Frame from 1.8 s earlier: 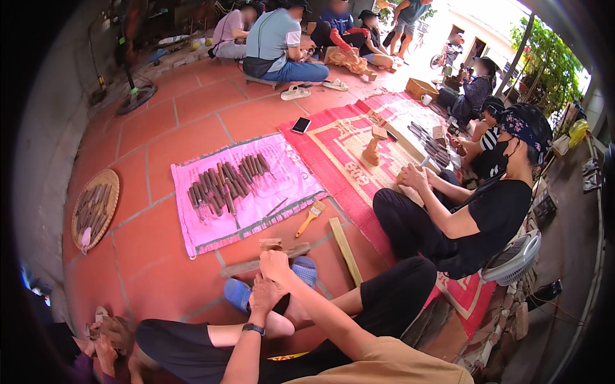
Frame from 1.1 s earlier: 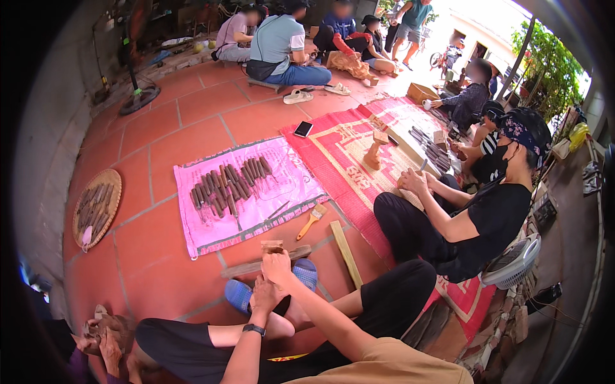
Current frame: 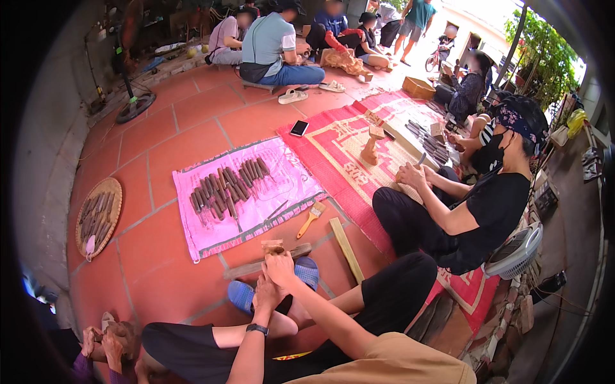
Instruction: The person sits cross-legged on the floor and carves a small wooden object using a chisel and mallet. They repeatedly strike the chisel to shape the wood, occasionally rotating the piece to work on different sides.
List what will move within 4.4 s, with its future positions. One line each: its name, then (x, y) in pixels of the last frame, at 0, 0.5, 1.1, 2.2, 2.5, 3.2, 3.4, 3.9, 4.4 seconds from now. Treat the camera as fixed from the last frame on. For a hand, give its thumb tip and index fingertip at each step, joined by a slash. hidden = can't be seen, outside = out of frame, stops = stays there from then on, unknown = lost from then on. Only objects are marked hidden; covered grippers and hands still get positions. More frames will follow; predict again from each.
carved wooden figurine: (274, 259) (271, 256) (279, 259) (277, 259) (274, 258) (280, 259) (276, 262) (280, 271) (275, 277)
left hand: (288, 289)/(261, 265) (287, 286)/(261, 262) (295, 287)/(269, 263) (292, 286)/(263, 264) (292, 287)/(260, 265) (298, 285)/(266, 263) (290, 284)/(264, 268) (288, 284)/(262, 265) (245, 271)/(250, 269)
right hand: (266, 261)/(269, 263) (264, 261)/(267, 261) (271, 258)/(275, 260) (269, 261)/(273, 262) (266, 263)/(269, 264) (270, 260)/(274, 261) (268, 266)/(270, 265) (280, 262)/(278, 257) (274, 261)/(272, 258)

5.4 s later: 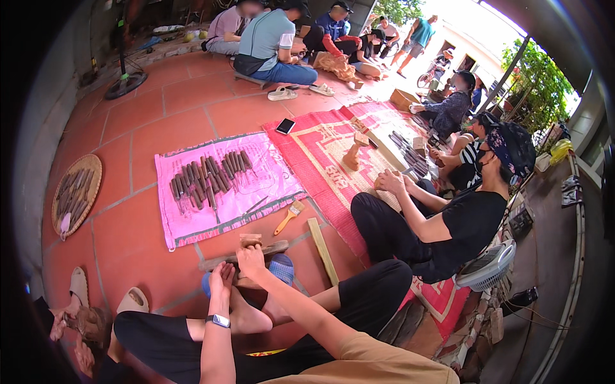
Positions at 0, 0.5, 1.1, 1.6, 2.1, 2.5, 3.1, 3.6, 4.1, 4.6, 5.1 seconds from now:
left hand: (221, 263)/(225, 262) (218, 264)/(222, 263) (220, 263)/(224, 263) (218, 264)/(222, 263) (221, 263)/(225, 262) (222, 263)/(225, 262) (234, 272)/(226, 262) (254, 287)/(235, 270) (244, 289)/(238, 276) (246, 284)/(242, 279) (257, 288)/(233, 270)
right hand: (239, 257)/(241, 259) (236, 260)/(239, 262) (239, 260)/(241, 262) (234, 267)/(238, 269) (237, 260)/(239, 261) (237, 264)/(240, 265) (239, 257)/(239, 259) (238, 265)/(239, 265) (240, 261)/(239, 262) (242, 266)/(239, 268) (263, 252)/(262, 247)

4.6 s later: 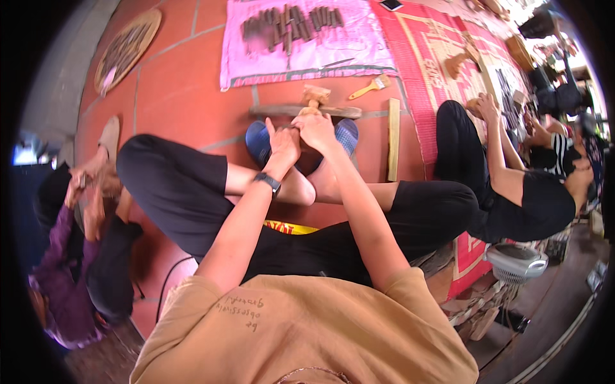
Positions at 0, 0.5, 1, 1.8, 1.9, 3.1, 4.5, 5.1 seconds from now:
left hand: (297, 142)/(295, 136) (308, 150)/(289, 123) (313, 132)/(296, 111) (310, 133)/(297, 117) (308, 133)/(295, 116) (303, 131)/(294, 116) (307, 124)/(302, 114) (261, 99)/(271, 96)
right hand: (300, 120)/(297, 121) (330, 112)/(330, 107) (322, 116)/(324, 114) (316, 107)/(318, 111) (314, 105)/(315, 109) (314, 104)/(313, 109) (316, 103)/(317, 106) (318, 107)/(325, 104)

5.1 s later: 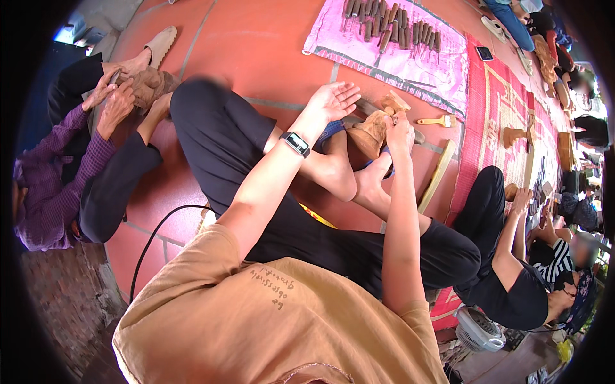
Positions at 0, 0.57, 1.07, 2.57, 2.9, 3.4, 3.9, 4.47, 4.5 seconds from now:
left hand: (342, 83)/(352, 84) (359, 80)/(371, 82) (375, 155)/(371, 112) (369, 158)/(367, 107) (392, 128)/(393, 106) unknown
right hand: (389, 117)/(396, 118) (392, 117)/(397, 120) (405, 123)/(404, 124) (387, 126)/(386, 123) (388, 125)/(387, 121) unknown

